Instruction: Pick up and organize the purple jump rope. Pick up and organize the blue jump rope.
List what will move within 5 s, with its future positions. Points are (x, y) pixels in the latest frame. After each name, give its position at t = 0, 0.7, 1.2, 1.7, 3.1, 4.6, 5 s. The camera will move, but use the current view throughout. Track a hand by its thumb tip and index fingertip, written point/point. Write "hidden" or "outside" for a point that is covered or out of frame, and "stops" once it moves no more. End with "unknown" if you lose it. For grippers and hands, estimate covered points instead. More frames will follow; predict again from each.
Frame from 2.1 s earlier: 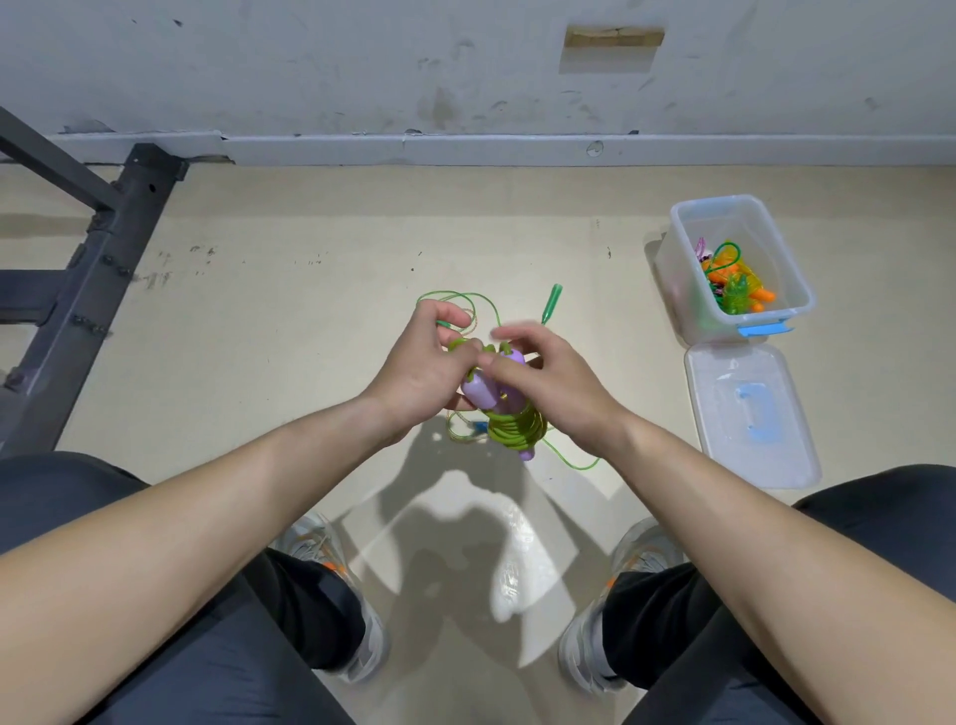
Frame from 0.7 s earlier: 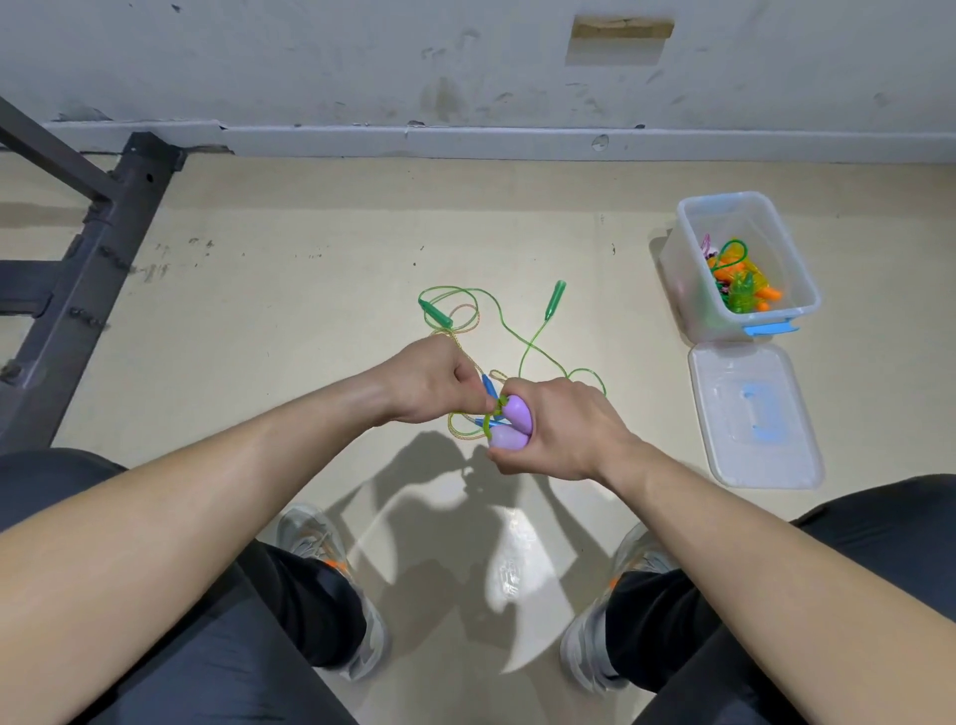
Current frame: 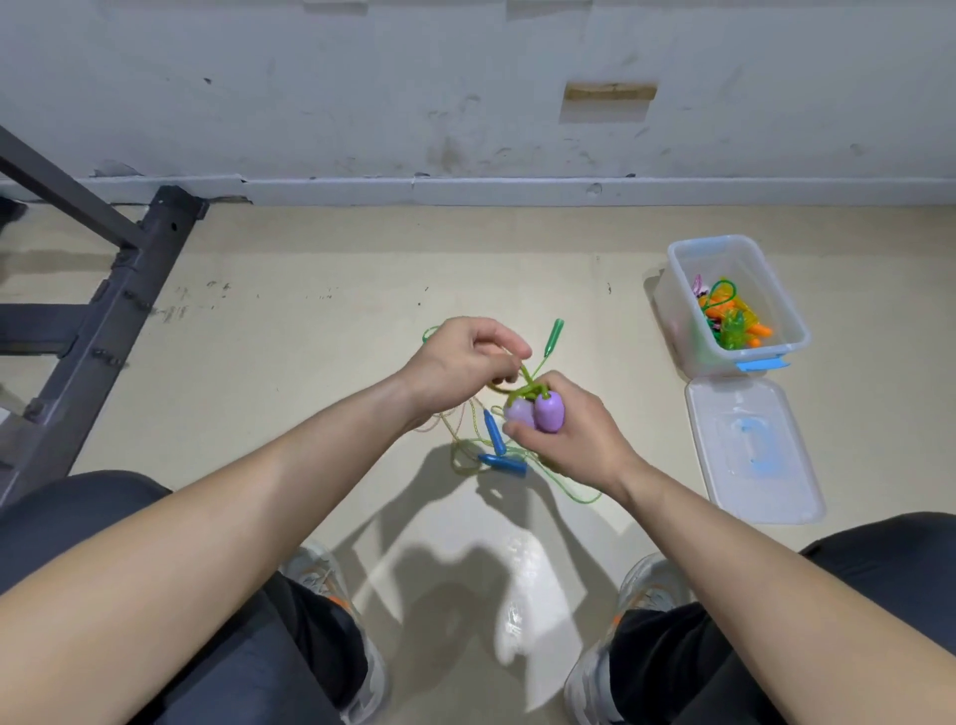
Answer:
purple-handled jump rope with green cord: (533, 407) (670, 288) (759, 281) (709, 273) stops
blue-handled jump rope with braided cord: (494, 447) (494, 447) (494, 447) (494, 447) (494, 447) (486, 389) (489, 309)
left hand: (507, 368)/(521, 361) (687, 210)/(731, 200) (742, 237)/(757, 237) (706, 270)/(690, 262) (499, 370)/(500, 380) (458, 384)/(463, 370) (480, 326)/(486, 329)
right hand: (509, 427)/(536, 412) (675, 347)/(660, 288) (766, 308)/(778, 287) (726, 268)/(724, 256) (556, 370)/(549, 367) (499, 376)/(493, 388) (509, 288)/(492, 345)

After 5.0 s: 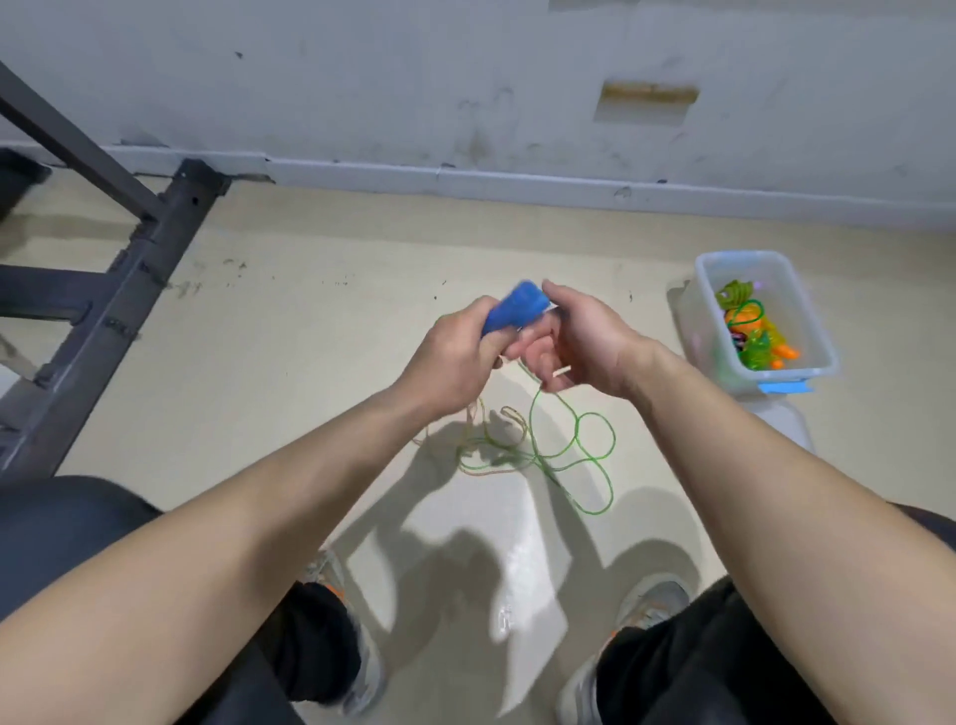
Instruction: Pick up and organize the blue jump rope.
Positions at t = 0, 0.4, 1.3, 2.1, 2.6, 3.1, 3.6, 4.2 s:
blue-handled jump rope with braided cord: (512, 311) (399, 254) (412, 297) (458, 294) (493, 284) (506, 336) (485, 402) (505, 414)
left hand: (503, 328)/(510, 331) (399, 234)/(424, 247) (412, 304)/(413, 307) (472, 300)/(470, 313) (513, 279)/(530, 296) (482, 270)/(442, 227) (526, 361)/(506, 397) (511, 387)/(528, 409)
right hand: (537, 291)/(514, 349) (468, 470)/(479, 489) (614, 121)/(583, 171) (603, 351)/(619, 364) (498, 351)/(492, 336) (516, 349)/(535, 372) (520, 378)/(542, 368) (567, 363)/(564, 363)

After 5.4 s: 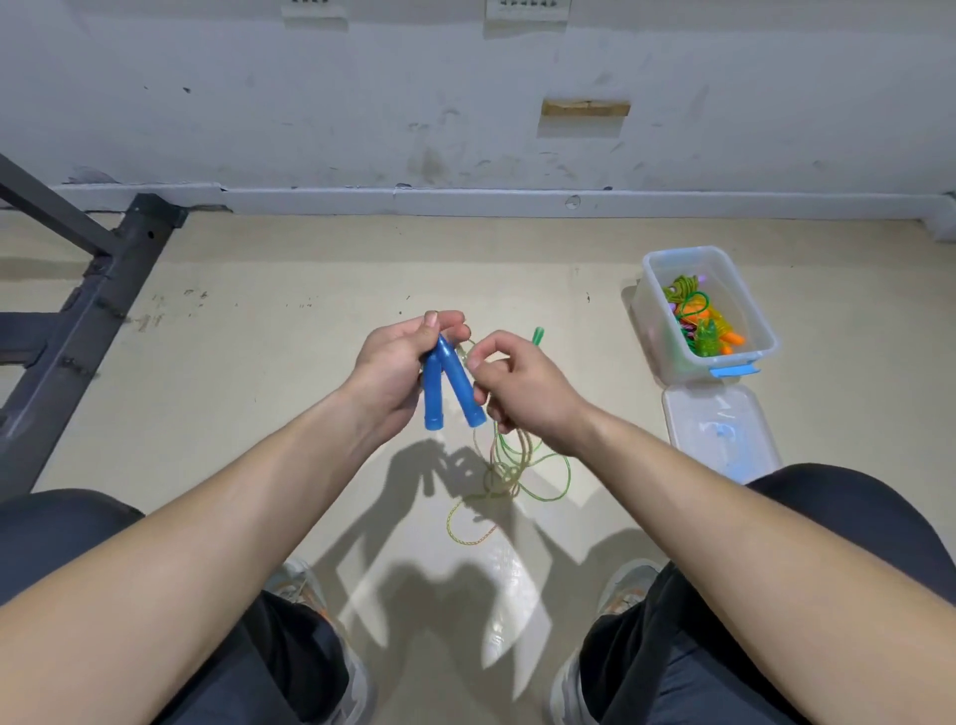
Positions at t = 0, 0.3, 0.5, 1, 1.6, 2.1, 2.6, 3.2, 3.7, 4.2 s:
blue-handled jump rope with braided cord: (450, 384) (441, 387) (434, 376) (456, 355) (448, 336) (471, 384) (469, 390) (460, 406) stops
left hand: (435, 317)/(461, 323) (440, 333)/(452, 325) (427, 325)/(437, 311) (444, 322)/(455, 309) (436, 320)/(443, 293) (474, 353)/(487, 329) (475, 353)/(489, 339) (474, 373)/(493, 361) (488, 349)/(468, 344) (489, 362)/(483, 361)
right hand: (473, 365)/(472, 370) (470, 385)/(453, 366) (458, 385)/(448, 366) (453, 396)/(438, 395) (439, 404)/(427, 409) (474, 383)/(496, 397) (495, 347)/(500, 365) (493, 345)/(494, 358) (491, 342)/(490, 358) (499, 334)/(499, 345)

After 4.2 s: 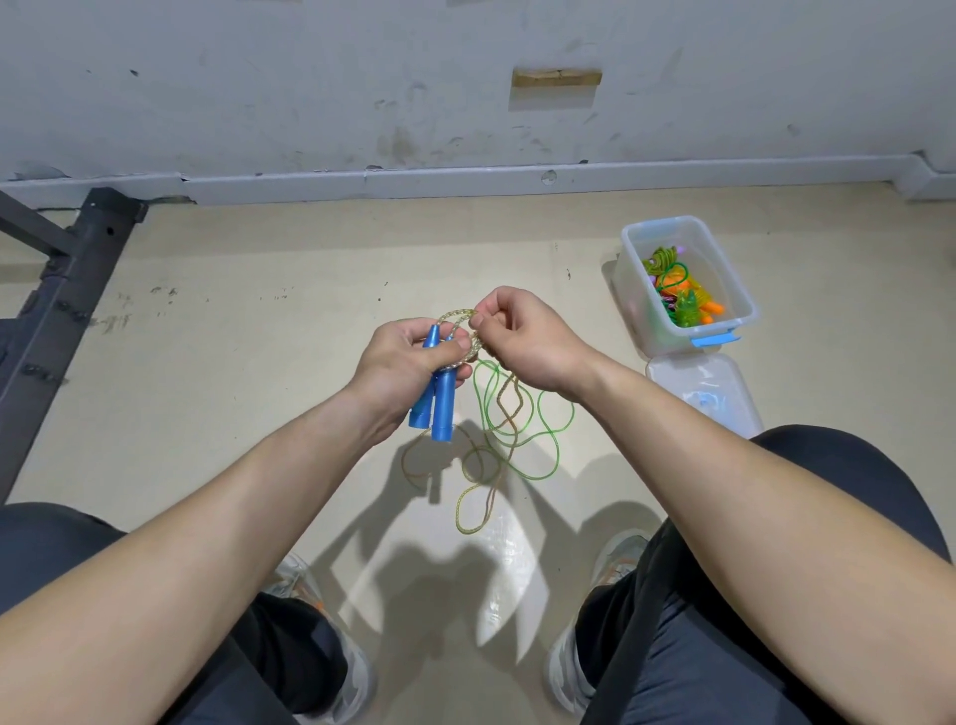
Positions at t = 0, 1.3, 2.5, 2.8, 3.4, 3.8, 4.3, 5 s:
blue-handled jump rope with braided cord: (438, 386) (432, 379) (409, 364) (390, 358) (345, 336) (339, 318) (301, 311) (282, 322)
left hand: (468, 343)/(463, 342) (447, 331)/(453, 347) (416, 352)/(418, 360) (394, 344)/(397, 351) (345, 318)/(346, 323) (335, 308)/(337, 312) (292, 298)/(288, 309) (277, 307)/(269, 319)
right hand: (477, 314)/(478, 325) (474, 334)/(453, 331) (461, 349)/(460, 355) (461, 326)/(470, 351) (460, 390)/(437, 399) (497, 319)/(446, 358) (509, 395)/(512, 416) (542, 436)/(567, 454)

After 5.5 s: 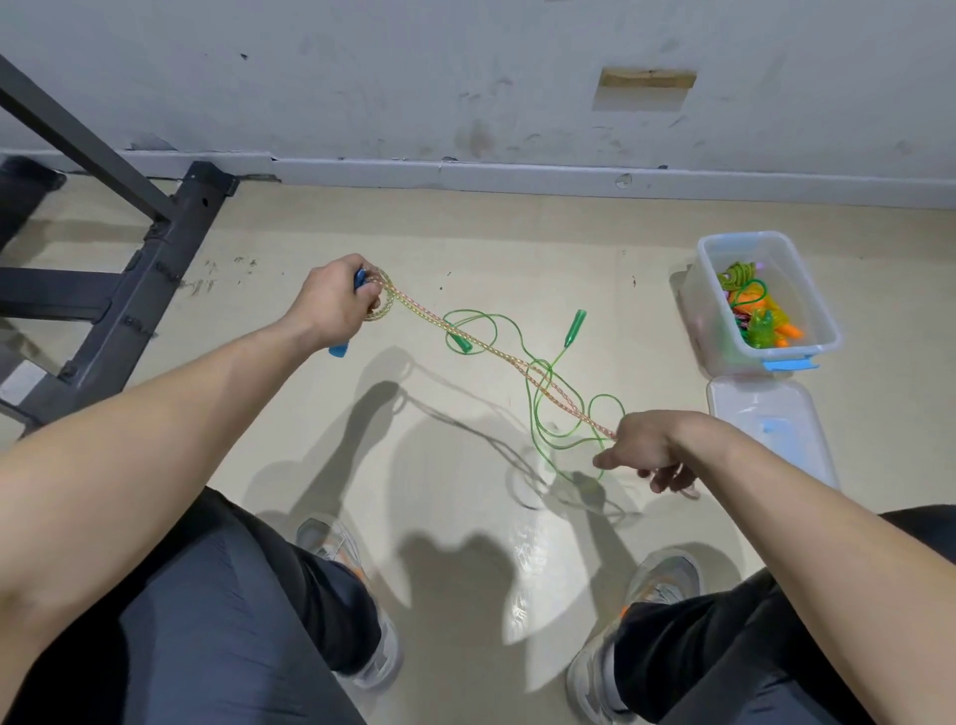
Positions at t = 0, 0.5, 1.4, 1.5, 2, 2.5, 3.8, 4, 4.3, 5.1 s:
blue-handled jump rope with braided cord: (370, 296) (476, 357) (492, 352) (495, 355) (512, 352) (505, 369) (538, 427) (528, 390) (486, 303) (533, 358)
left hand: (370, 280)/(374, 284) (496, 326)/(500, 334) (484, 303)/(499, 319) (485, 305)/(502, 320) (505, 299)/(507, 336) (508, 304)/(476, 324) (535, 362)/(508, 392) (514, 322)/(500, 363) (437, 260)/(443, 298) (508, 294)/(491, 330)
right hand: (598, 460)/(632, 463) (502, 354)/(508, 312) (481, 376)/(496, 398) (483, 379)/(486, 396) (505, 376)/(508, 377) (501, 392)/(505, 396) (544, 303)/(557, 343) (559, 301)/(561, 335) (491, 371)/(489, 406) (533, 318)/(543, 334)

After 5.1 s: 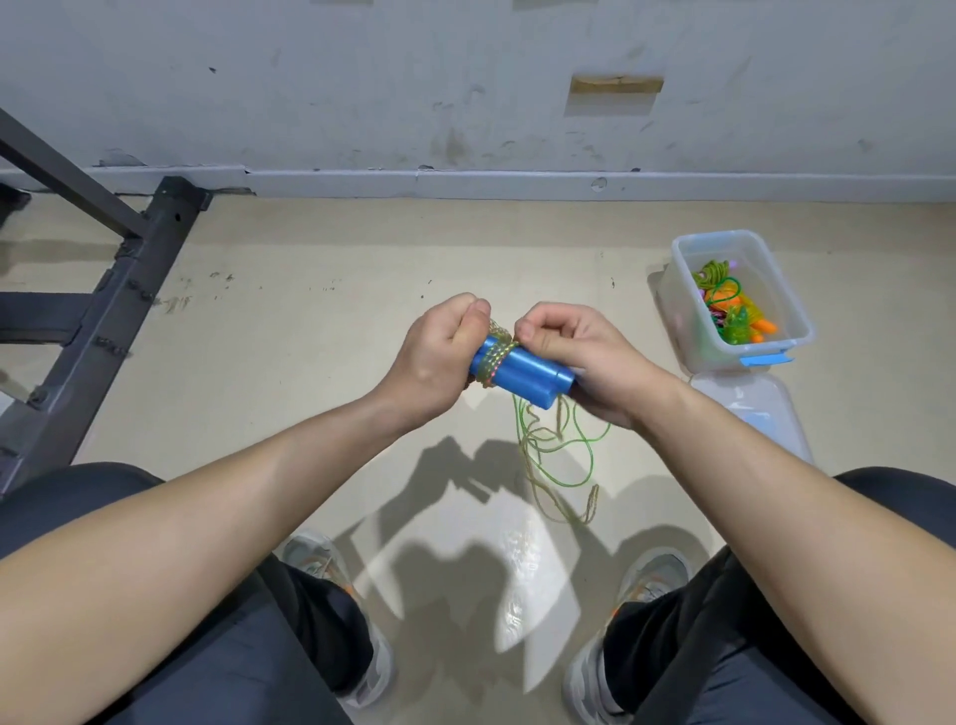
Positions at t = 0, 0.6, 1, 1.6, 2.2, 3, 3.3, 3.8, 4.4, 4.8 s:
blue-handled jump rope with braided cord: (511, 366) (477, 370) (507, 383) (475, 347) (499, 366) (500, 394) (497, 349) (469, 357) (481, 336) (472, 347)
left hand: (484, 304)/(468, 340) (449, 312)/(439, 343) (495, 318)/(480, 351) (424, 286)/(427, 324) (470, 309)/(465, 344) (484, 320)/(463, 350) (465, 297)/(460, 330) (443, 295)/(430, 328) (436, 280)/(433, 321) (422, 284)/(418, 319)
right hand: (509, 327)/(520, 343) (477, 396)/(491, 414) (502, 350)/(528, 347) (479, 389)/(492, 408) (504, 329)/(512, 359) (490, 384)/(519, 371) (507, 345)/(512, 364) (482, 376)/(495, 387) (518, 349)/(508, 364) (475, 375)/(495, 416)

